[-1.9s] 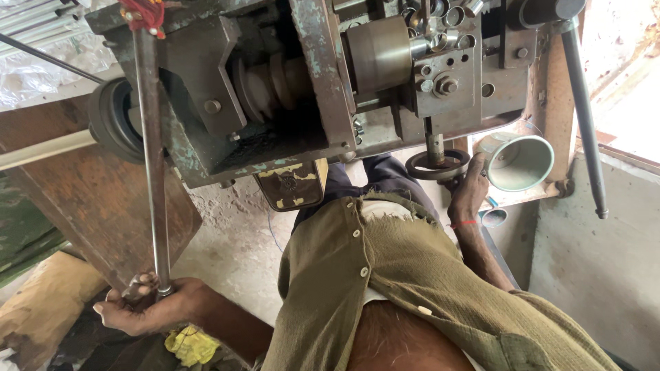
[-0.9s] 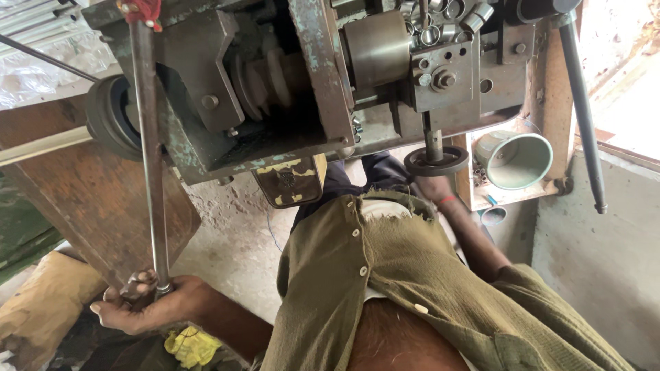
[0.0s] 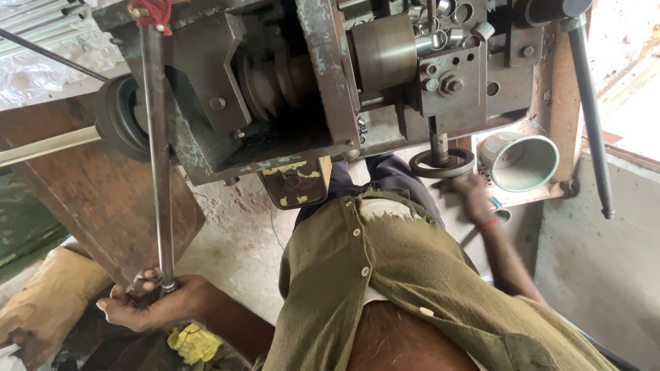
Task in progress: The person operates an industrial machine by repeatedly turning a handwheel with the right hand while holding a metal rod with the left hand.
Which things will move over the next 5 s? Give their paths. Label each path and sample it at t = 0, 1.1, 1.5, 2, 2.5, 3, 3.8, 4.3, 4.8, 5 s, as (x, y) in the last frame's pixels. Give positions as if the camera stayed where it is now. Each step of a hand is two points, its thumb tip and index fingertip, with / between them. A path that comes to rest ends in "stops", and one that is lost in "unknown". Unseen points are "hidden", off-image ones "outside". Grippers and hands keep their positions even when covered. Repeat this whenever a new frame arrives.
left hand: (97, 310)/(118, 286) (99, 311)/(118, 289) (106, 306)/(120, 283) (108, 309)/(117, 283) (106, 303)/(119, 280) (100, 306)/(119, 283) (103, 304)/(120, 283) (107, 306)/(105, 279) (130, 286)/(103, 294) (100, 306)/(117, 282)
right hand: (448, 180)/(442, 171) (489, 152)/(460, 177) (408, 171)/(409, 178) (412, 176)/(415, 180) (450, 180)/(441, 175) (471, 160)/(448, 161) (461, 161)/(445, 176) (446, 187)/(436, 195) (431, 174)/(431, 170) (461, 169)/(459, 162)

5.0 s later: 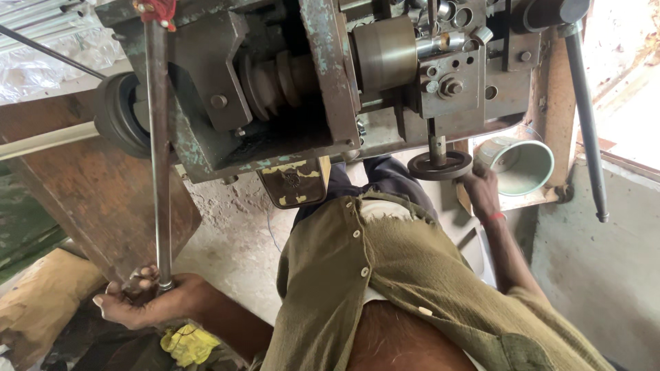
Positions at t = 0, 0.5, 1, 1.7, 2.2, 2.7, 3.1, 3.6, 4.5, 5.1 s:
left hand: (96, 307)/(113, 283) (126, 293)/(108, 290) (100, 307)/(118, 285) (101, 307)/(116, 285) (153, 274)/(117, 301) (92, 309)/(113, 289) (94, 309)/(113, 292) (98, 311)/(116, 290) (153, 279)/(119, 306) (97, 311)/(116, 289)
right hand: (459, 172)/(456, 165) (480, 160)/(456, 164) (489, 155)/(456, 172) (458, 172)/(449, 178) (427, 170)/(426, 168) (414, 183)/(412, 178) (481, 161)/(454, 160) (489, 156)/(457, 173) (428, 169)/(427, 171) (425, 174)/(425, 170)

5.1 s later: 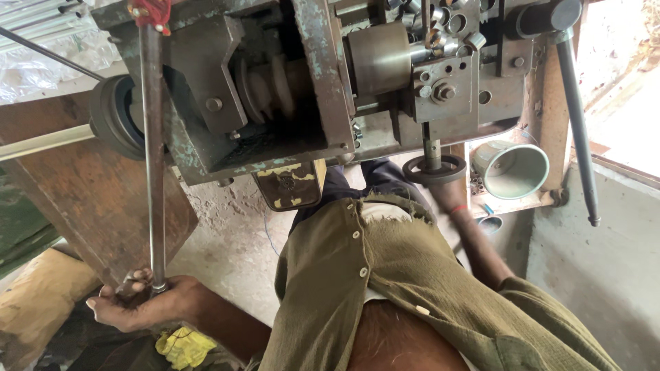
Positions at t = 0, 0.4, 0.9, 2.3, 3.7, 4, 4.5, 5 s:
left hand: (90, 309)/(110, 288) (92, 306)/(112, 288) (93, 307)/(114, 289) (97, 308)/(112, 285) (103, 310)/(113, 283) (128, 290)/(103, 291) (101, 309)/(116, 284) (96, 308)/(111, 281)
right hand: (421, 175)/(422, 171) (476, 164)/(451, 163) (485, 157)/(455, 181) (449, 171)/(443, 169) (410, 176)/(411, 179) (456, 178)/(444, 186) (416, 171)/(416, 170) (415, 185)/(410, 181)

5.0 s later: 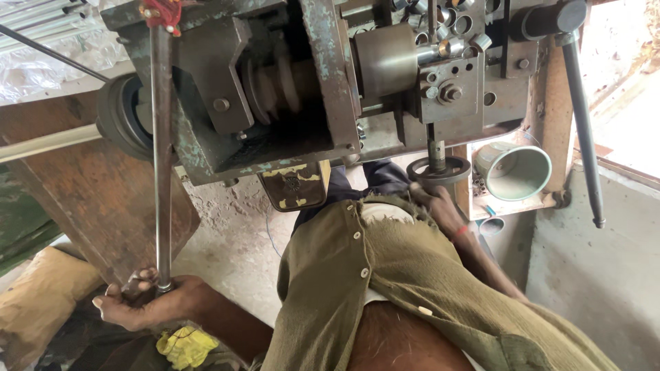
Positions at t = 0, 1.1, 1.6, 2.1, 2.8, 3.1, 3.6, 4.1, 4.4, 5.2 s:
left hand: (100, 310)/(114, 284) (113, 313)/(113, 286) (102, 309)/(116, 284) (141, 285)/(113, 296) (102, 310)/(115, 288) (101, 310)/(120, 288) (103, 310)/(114, 285) (101, 307)/(117, 281) (145, 286)/(114, 298) (113, 298)/(111, 286)
right hand: (416, 188)/(411, 184) (456, 170)/(440, 188) (438, 193)/(430, 196) (405, 186)/(404, 184) (482, 165)/(456, 165) (488, 161)/(456, 169) (421, 179)/(421, 181) (418, 189)/(408, 193) (427, 173)/(427, 169) (473, 166)/(451, 166)

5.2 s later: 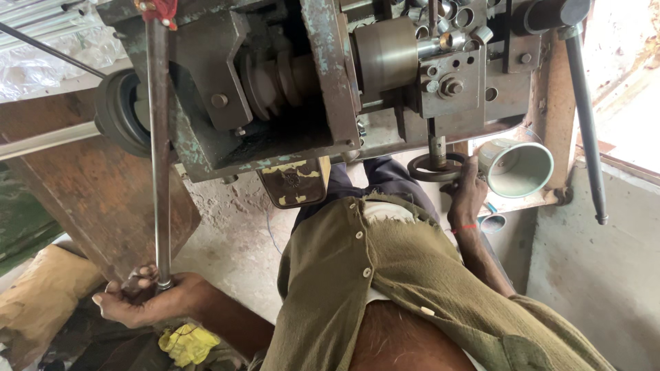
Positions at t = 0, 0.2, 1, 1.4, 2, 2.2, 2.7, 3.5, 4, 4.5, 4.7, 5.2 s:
left hand: (110, 296)/(109, 284) (92, 308)/(110, 287) (104, 310)/(106, 282) (149, 270)/(115, 300) (139, 290)/(110, 291) (115, 301)/(101, 284) (100, 308)/(114, 286) (122, 303)/(98, 293) (114, 309)/(113, 287) (95, 309)/(113, 284) (99, 310)/(113, 284) (93, 311)/(113, 289)
right hand: (474, 161)/(452, 162) (488, 155)/(455, 161) (433, 163)/(430, 170) (436, 178)/(431, 172) (437, 167)/(438, 157) (425, 177)/(418, 184) (488, 156)/(454, 165) (436, 166)/(434, 172) (437, 169)/(433, 165) (430, 170)/(429, 163) (437, 173)/(428, 173) (489, 157)/(455, 172)

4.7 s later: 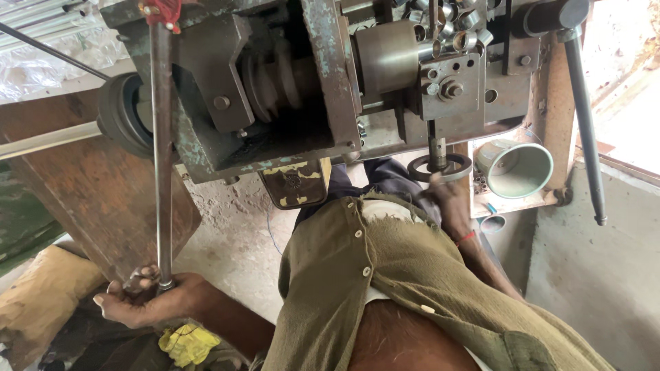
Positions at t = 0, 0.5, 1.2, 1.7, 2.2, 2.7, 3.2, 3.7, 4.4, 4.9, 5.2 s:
black handwheel: (439, 168) (439, 169) (438, 169) (441, 170) (439, 170) (442, 168) (443, 167) (441, 167) (426, 170) (417, 181) (417, 181)
long steel lever rod: (162, 151) (161, 153) (161, 150) (166, 153) (163, 152) (162, 152) (162, 151) (161, 152) (175, 152) (187, 132) (189, 130)
left hand: (103, 308)/(116, 282) (97, 309)/(117, 287) (137, 295)/(108, 294) (101, 307)/(123, 283) (103, 307)/(121, 283) (101, 307)/(120, 285) (108, 310)/(121, 283) (104, 301)/(119, 283) (154, 272)/(159, 260) (205, 236)/(192, 224) (209, 232)/(196, 224)
right hand: (438, 174)/(429, 174) (490, 158)/(456, 173) (459, 176)/(452, 183) (429, 177)/(432, 173) (415, 182)/(415, 188) (491, 159)/(457, 164) (484, 158)/(459, 175) (455, 184)/(447, 192) (416, 177)/(412, 165) (443, 126)/(480, 61) (446, 98)/outside

